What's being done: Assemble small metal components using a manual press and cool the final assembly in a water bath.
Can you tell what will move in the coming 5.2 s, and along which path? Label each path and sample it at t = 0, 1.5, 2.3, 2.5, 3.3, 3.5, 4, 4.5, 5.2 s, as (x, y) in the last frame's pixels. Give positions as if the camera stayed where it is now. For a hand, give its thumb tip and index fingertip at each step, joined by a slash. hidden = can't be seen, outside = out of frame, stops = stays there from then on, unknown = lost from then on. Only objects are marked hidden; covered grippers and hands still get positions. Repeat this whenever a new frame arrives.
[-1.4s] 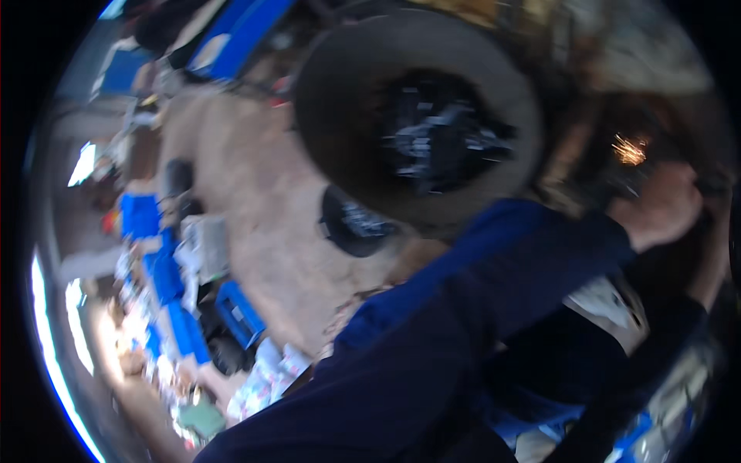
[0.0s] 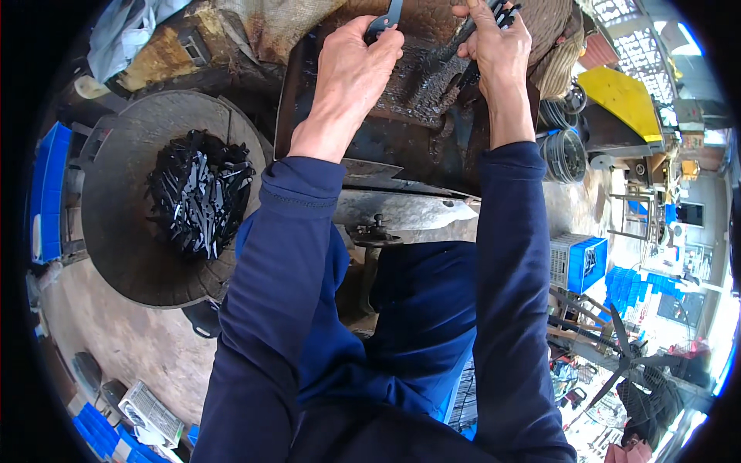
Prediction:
steel press lever handle: (461, 37) (426, 232) (426, 232) (426, 232) (426, 232) (426, 232) (428, 232) (434, 225) (490, 53)
bundle of black metal blades: (489, 41) (487, 187) (485, 152) (487, 161) (490, 173) (505, 183) (446, 231) (448, 229) (496, 92)
flat dark metal blade: (388, 17) (394, 93) hidden hidden hidden hidden hidden hidden hidden
flat dark metal blade: hidden (409, 109) (448, 102) (449, 107) hidden hidden hidden hidden hidden
left hand: (398, 33)/(395, 40) (382, 102)/(378, 98) (429, 88)/(429, 97) (382, 70)/(382, 74) (386, 100)/(390, 92) (388, 98)/(386, 99) (369, 86)/(365, 84) (381, 74)/(371, 72) (394, 61)/(392, 59)
right hand: outside/(477, 3) (474, 146)/(464, 138) (488, 105)/(474, 109) (498, 108)/(482, 115) (529, 128)/(510, 129) (527, 134)/(512, 139) (429, 234)/(429, 214) (421, 234)/(426, 210) (473, 48)/(481, 50)

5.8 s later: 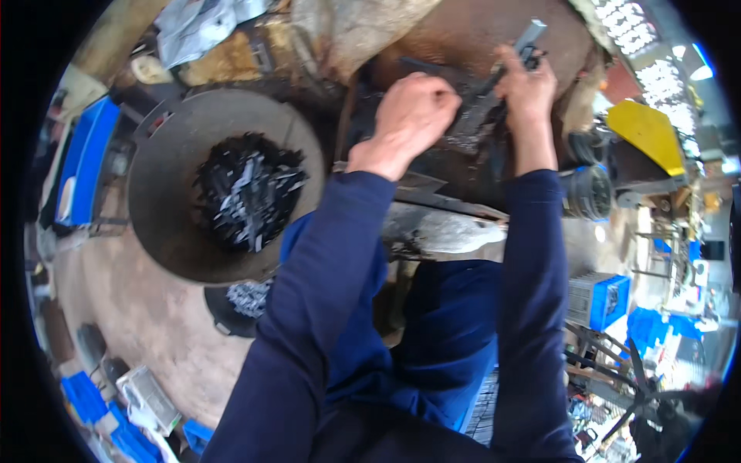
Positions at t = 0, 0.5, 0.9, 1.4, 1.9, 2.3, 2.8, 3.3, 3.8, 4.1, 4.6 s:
steel press lever handle: (509, 60) (509, 60) (505, 62) (507, 63) (506, 65) (506, 65) (503, 69) (503, 70) (497, 74) stops
left hand: (448, 100)/(449, 100) (426, 96)/(427, 96) (235, 165)/(236, 161) (244, 196)/(236, 179) (244, 198)/(235, 189) (231, 186)/(222, 181) (235, 193)/(224, 185) (243, 191)/(236, 177) (242, 192)/(231, 179) (240, 190)/(229, 176) (242, 191)/(238, 172)

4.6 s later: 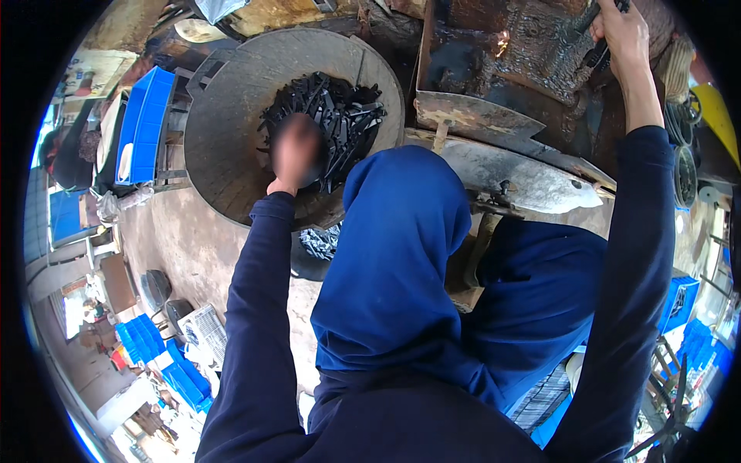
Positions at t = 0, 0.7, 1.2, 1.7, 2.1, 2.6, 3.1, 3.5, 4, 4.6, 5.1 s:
steel press lever handle: (593, 14) (599, 2) outside outside outside outside outside outside (618, 59) (560, 195) (560, 202)
bundle of black metal blades: (608, 35) (609, 33) (605, 31) (602, 23) (606, 18) (614, 16) (631, 14) (630, 14) (644, 81) (572, 195) (632, 175)
flat dark metal blade: hidden hidden hidden hidden outside outside outside outside outside (558, 14) (523, 57)
left hand: (310, 134)/(305, 114) (316, 138)/(311, 121) (290, 138)/(275, 129) (293, 113)/(301, 104) outside (554, 4)/(553, 17) (575, 4)/(578, 19) (583, 7)/(577, 12) outside/(554, 7) (544, 28)/(536, 32) (514, 60)/(504, 54)
right hand: outside outside outside outside outside outside outside outside/(598, 1) (609, 46)/(599, 46) (566, 202)/(558, 172) (648, 119)/(634, 117)

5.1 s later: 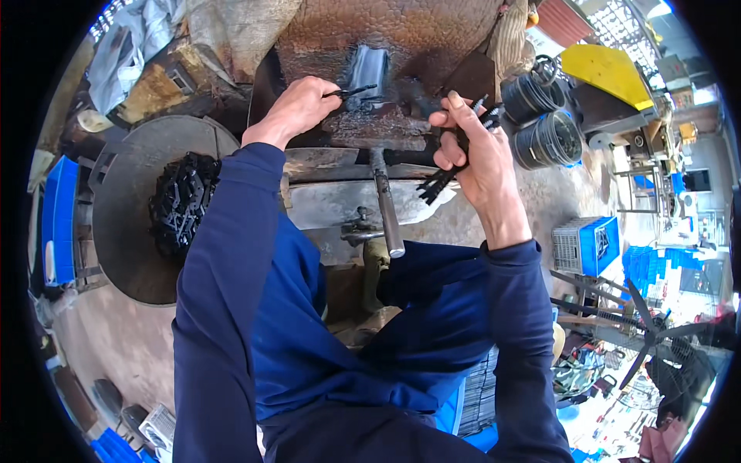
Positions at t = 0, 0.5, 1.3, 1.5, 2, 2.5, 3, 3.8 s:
bundle of black metal blades: (457, 156) (440, 132) (454, 135) (447, 136) (438, 118) (459, 78) (403, 113) (534, 269)
flat dark metal blade: hidden (384, 68) (428, 98) (432, 96) hidden hidden hidden hidden
flat dark metal blade: (347, 93) (362, 59) (359, 95) (359, 96) hidden hidden hidden hidden
left hand: (339, 99)/(332, 96) (364, 74)/(362, 77) (340, 93)/(347, 94) (340, 102)/(352, 97) (363, 79)/(364, 75) (358, 29)/(420, 42) (422, 31)/(442, 39) (536, 184)/(545, 181)
right hand: (458, 100)/(446, 106) (450, 76)/(437, 80) (452, 78)/(445, 88) (461, 77)/(451, 88) (479, 69)/(467, 76) (461, 45)/(453, 43) (385, 144)/(381, 129) (534, 310)/(524, 306)

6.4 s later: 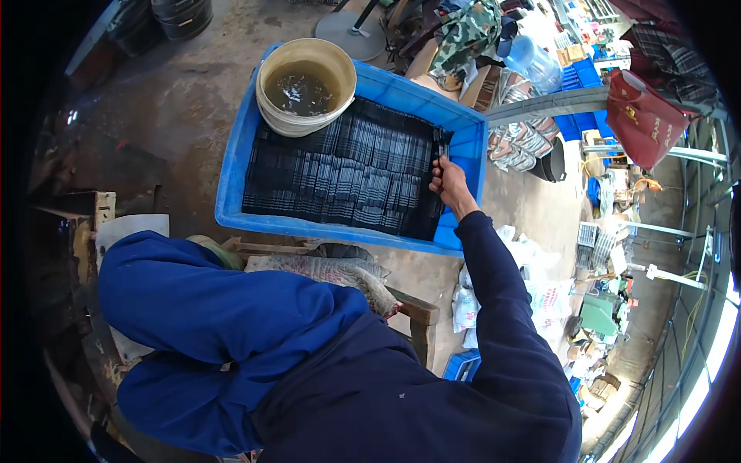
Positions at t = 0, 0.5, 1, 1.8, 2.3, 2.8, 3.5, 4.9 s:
right hand: (443, 156)/(436, 164) (433, 155)/(437, 152) (433, 162)/(440, 150) (426, 158)/(435, 143) (434, 160)/(441, 147) (289, 201)/(277, 188) unknown

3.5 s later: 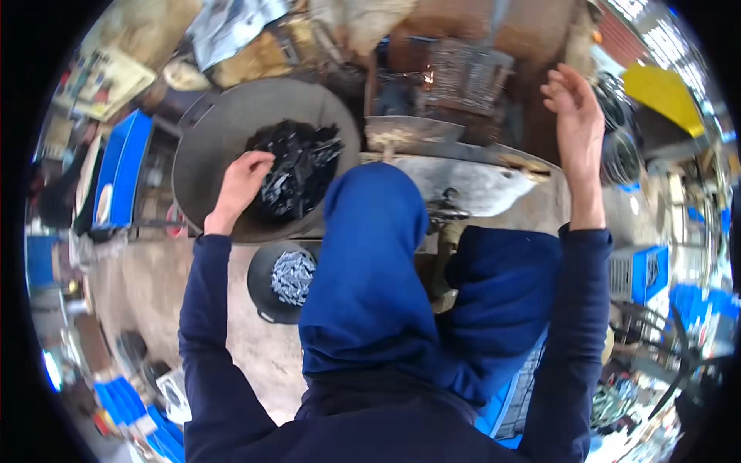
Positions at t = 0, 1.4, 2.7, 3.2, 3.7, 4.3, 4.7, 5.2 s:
steel press lever handle: (498, 17) (499, 21) (509, 27) (515, 25) (521, 23) (500, 22) (530, 114) (483, 178)
flat dark metal blade: hidden hidden (484, 21) hidden hidden (493, 29) (472, 24) (456, 78)
left hand: (268, 164)/(271, 157) (292, 159)/(284, 154) (480, 38)/(477, 41) (546, 62)/(532, 60) (495, 42)/(487, 36) (496, 41)/(492, 38) (468, 41)/(462, 49) (449, 81)/(439, 82)
right hand: (559, 86)/(561, 70) (493, 25)/(500, 27) (512, 30)/(515, 25) (496, 34)/(490, 32) (510, 41)/(512, 31) (505, 28)/(504, 23) (498, 112)/(495, 99) (513, 135)/(500, 120)

